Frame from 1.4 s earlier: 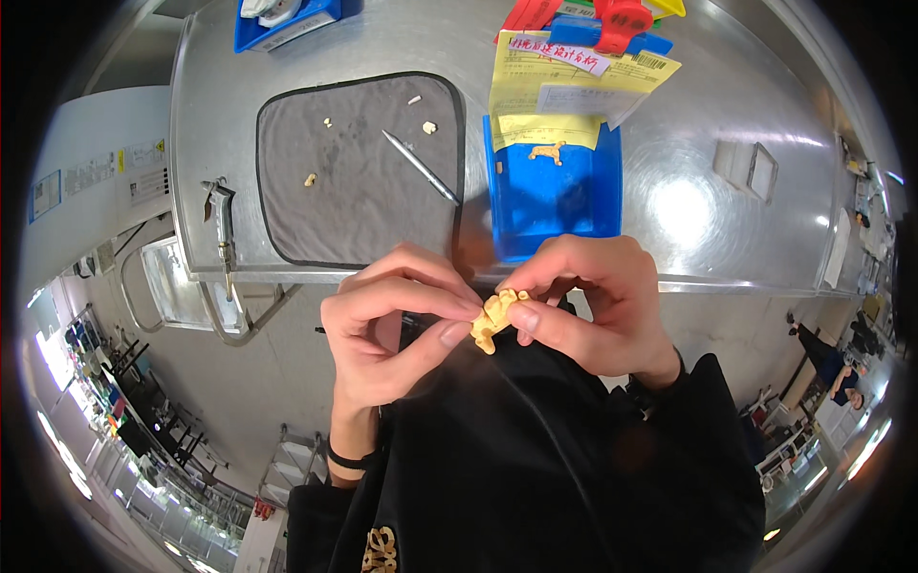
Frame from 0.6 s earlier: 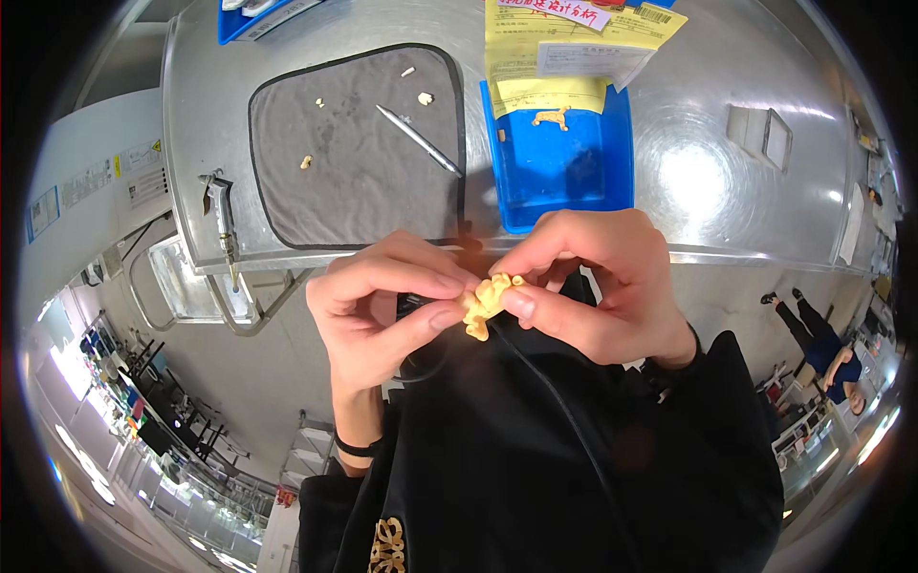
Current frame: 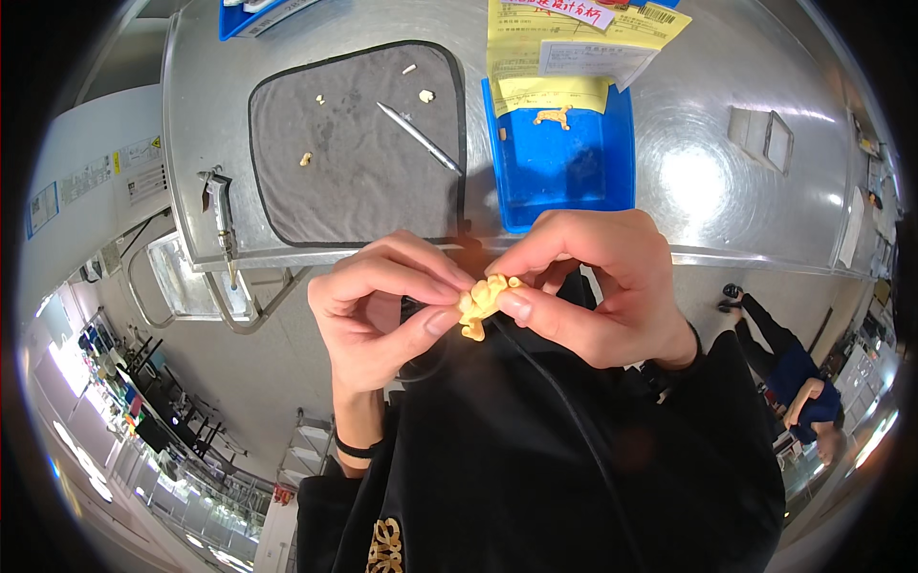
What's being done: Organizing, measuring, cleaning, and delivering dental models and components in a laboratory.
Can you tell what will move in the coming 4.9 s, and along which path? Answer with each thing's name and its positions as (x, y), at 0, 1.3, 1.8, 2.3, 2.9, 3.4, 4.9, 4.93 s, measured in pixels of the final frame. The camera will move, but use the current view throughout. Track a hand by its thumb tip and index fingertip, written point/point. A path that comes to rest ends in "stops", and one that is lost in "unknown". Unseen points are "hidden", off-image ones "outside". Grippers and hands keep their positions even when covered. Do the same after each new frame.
small yellow dental model: (483, 304) (550, 209) (597, 183) (615, 162) hidden hidden (672, 119) (672, 119)
blue tray with yellow form and red clips: (561, 140) (561, 140) (554, 137) (600, 118) (688, 76) stops
white and yellow dental casts on a hinged articulator: outside outside outside outside outside outside (297, 189) (307, 188)
small yellow tooth die: (306, 159) (306, 159) (306, 159) (306, 159) (290, 204) (280, 238) (234, 240) (243, 241)
left hand: (455, 313)/(447, 296) (511, 235)/(518, 197) (562, 181)/(577, 166) (383, 155)/(370, 139) (321, 165)/(314, 159) (285, 242)/(277, 238) (255, 272)/(208, 251) (266, 275)/(217, 254)
right hand: (512, 293)/(508, 276) (547, 225)/(549, 199) (617, 201)/(632, 191) (659, 177)/(658, 184) (382, 38)/outside outside (264, 174)/(303, 132) (269, 179)/(311, 134)

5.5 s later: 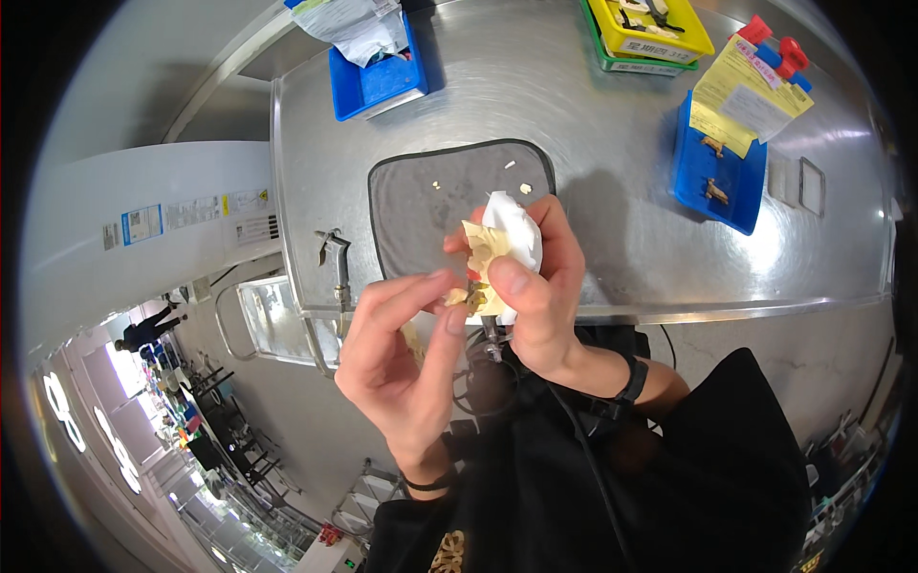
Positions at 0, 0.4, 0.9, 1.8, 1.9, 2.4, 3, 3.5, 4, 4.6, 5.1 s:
blue tray with white paperwork: (376, 66) (376, 66) (376, 66) (376, 66) (376, 66) (376, 66) (376, 66) (376, 66) (376, 66) (376, 66) (367, 46)
white and yellow dental casts on a hinged articulator: (496, 269) (499, 271) (493, 272) (499, 265) (491, 269) (440, 231) (396, 171) (372, 75) (364, 49) (373, 58) (374, 62)
small yellow tooth die: (458, 297) (477, 295) (465, 294) (490, 272) (495, 257) hidden hidden hidden hidden hidden hidden
left hand: (464, 313)/(442, 285) (457, 312)/(458, 292) (464, 312)/(444, 292) (500, 321)/(441, 279) (484, 319)/(393, 264) (397, 252)/(375, 213) (436, 208)/(347, 149) (379, 79)/(355, 65) (362, 51)/(344, 34) (375, 75)/(355, 43) (379, 97)/(340, 89)
right hand: (475, 262)/(503, 230) (502, 256)/(495, 230) (496, 261)/(494, 234) (514, 234)/(500, 222) (523, 219)/(505, 212) (476, 178)/(483, 198) (411, 145)/(430, 168) (534, 125)/(524, 113) (765, 250)/(755, 238) (768, 235)/(766, 227) (714, 232)/(736, 223)

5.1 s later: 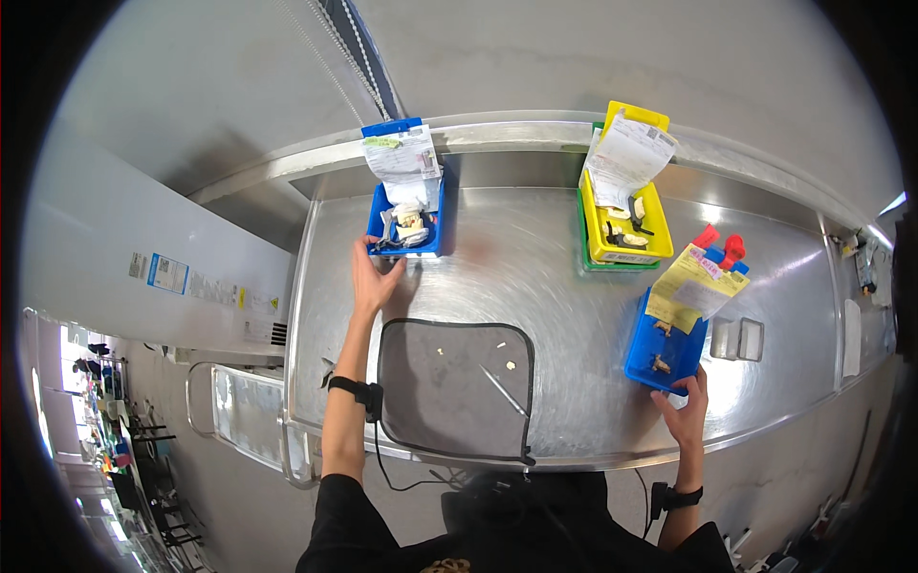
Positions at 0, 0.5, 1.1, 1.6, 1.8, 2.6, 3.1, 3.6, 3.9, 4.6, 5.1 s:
small yellow dental model: (661, 364) (656, 382) (641, 408) outside outside outside outside outside outside outside outside
blue tray with yellow form and red clips: (671, 331) (665, 343) (642, 358) outside outside outside outside outside outside outside outside
blue tray with white paperwork: (406, 212) (411, 216) (371, 312) outside outside outside outside outside outside outside outside
white and yellow dental casts on a hinged articulator: (406, 226) (412, 229) (377, 348) outside outside outside outside outside outside outside outside
left hand: (403, 259)/(373, 241) (417, 265)/(392, 255) (403, 380)/(371, 383) outside outside outside outside outside outside outside outside
right hand: (658, 394)/(678, 385) (653, 405)/(675, 405) (645, 422)/(672, 418) outside outside outside outside outside outside outside outside

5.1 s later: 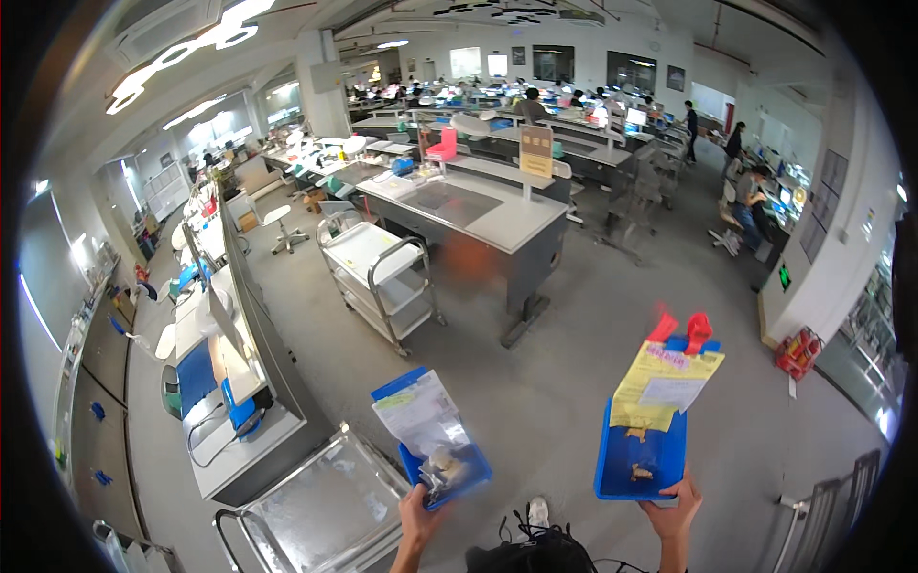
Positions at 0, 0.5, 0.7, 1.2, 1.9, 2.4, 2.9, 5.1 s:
small yellow dental model: (641, 473) (558, 335) (491, 288) (380, 248) hidden hidden hidden (273, 209)
blue tray with yellow form and red clips: (645, 431) (548, 306) (480, 266) (372, 238) (314, 215) (303, 194) (311, 180) (274, 208)
blue tray with white paperwork: (436, 450) (414, 272) (371, 247) (290, 237) (256, 198) (252, 171) (280, 158) (296, 152)
white and yellow dental casts on a hinged articulator: (442, 470) (410, 359) (373, 338) (311, 293) (267, 231) (261, 211) (291, 190) hidden
left hand: (454, 499)/(430, 495) (429, 381)/(410, 385) (394, 353)/(377, 356) (327, 298)/(315, 304) (272, 236)/(261, 238) (263, 215)/(256, 217) (288, 194)/(284, 195) (315, 246)/(318, 249)
right hand: (639, 492)/(669, 491) (561, 347)/(580, 335) (495, 297)/(510, 285) (388, 252)/(400, 246) (316, 227)/(323, 221) (299, 203)/(305, 201) (302, 189)/(305, 187) (269, 211)/(261, 212)

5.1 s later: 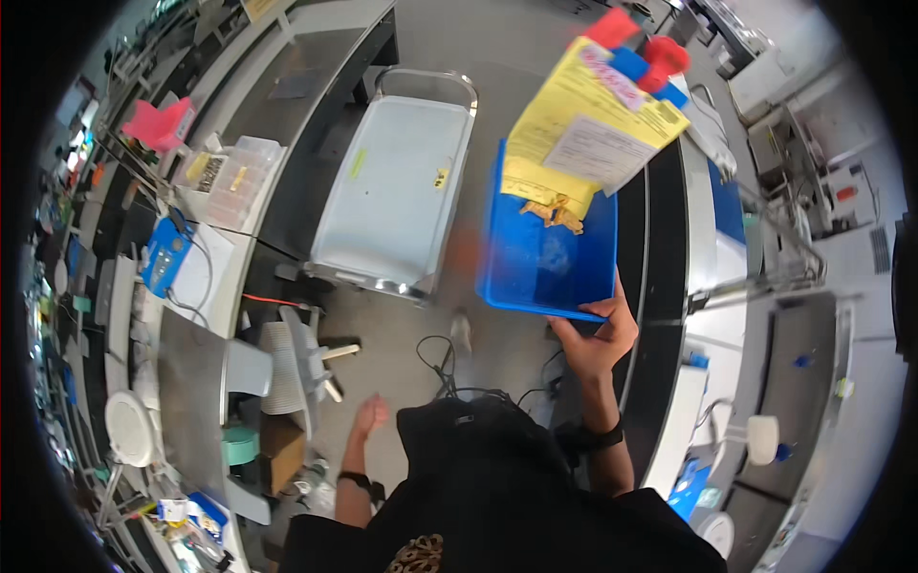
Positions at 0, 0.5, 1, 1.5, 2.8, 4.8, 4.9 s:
small yellow dental model: (567, 219) (612, 80) (616, 5) outside outside outside outside
blue tray with yellow form and red clips: (561, 215) (594, 78) outside outside outside outside outside
left hand: (396, 405)/(393, 402) (555, 229)/(550, 236) (483, 134)/(480, 142) (469, 27)/(470, 33) outside outside outside
right hand: (550, 313)/(588, 310) (610, 130)/(637, 119) (614, 24)/(633, 25) outside outside outside outside

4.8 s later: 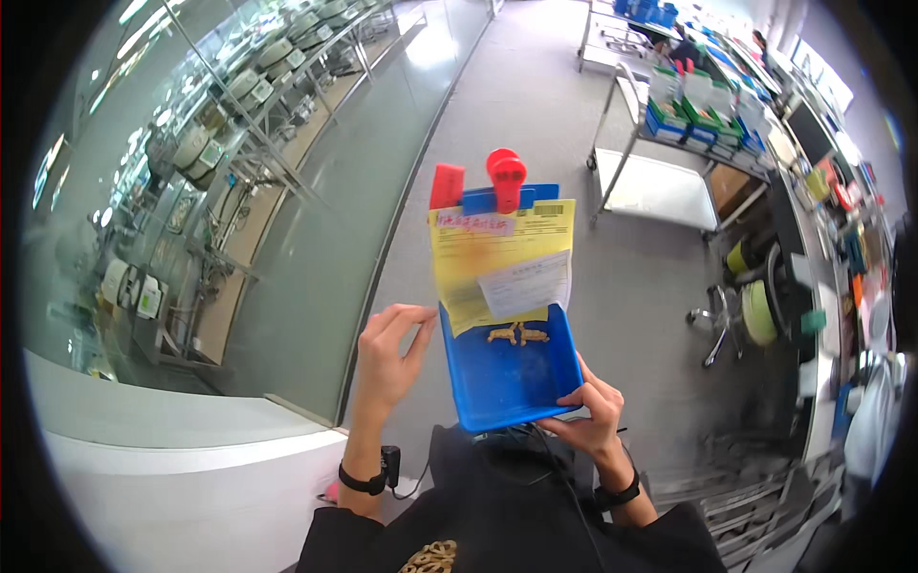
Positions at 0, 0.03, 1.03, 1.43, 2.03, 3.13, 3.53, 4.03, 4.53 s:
small yellow dental model: (534, 335) (533, 318) (517, 46) (513, 26) outside outside outside outside outside
blue tray with yellow form and red clips: (508, 331) (509, 314) (507, 44) (508, 23) outside outside outside outside outside
left hand: (427, 330)/(426, 323) (430, 309)/(429, 302) (484, 51)/(481, 53) (483, 21)/(486, 27) outside outside outside outside outside
right hand: (529, 421)/(565, 410) (533, 396)/(567, 384) (518, 60)/(526, 58) (538, 0)/outside outside outside outside outside outside

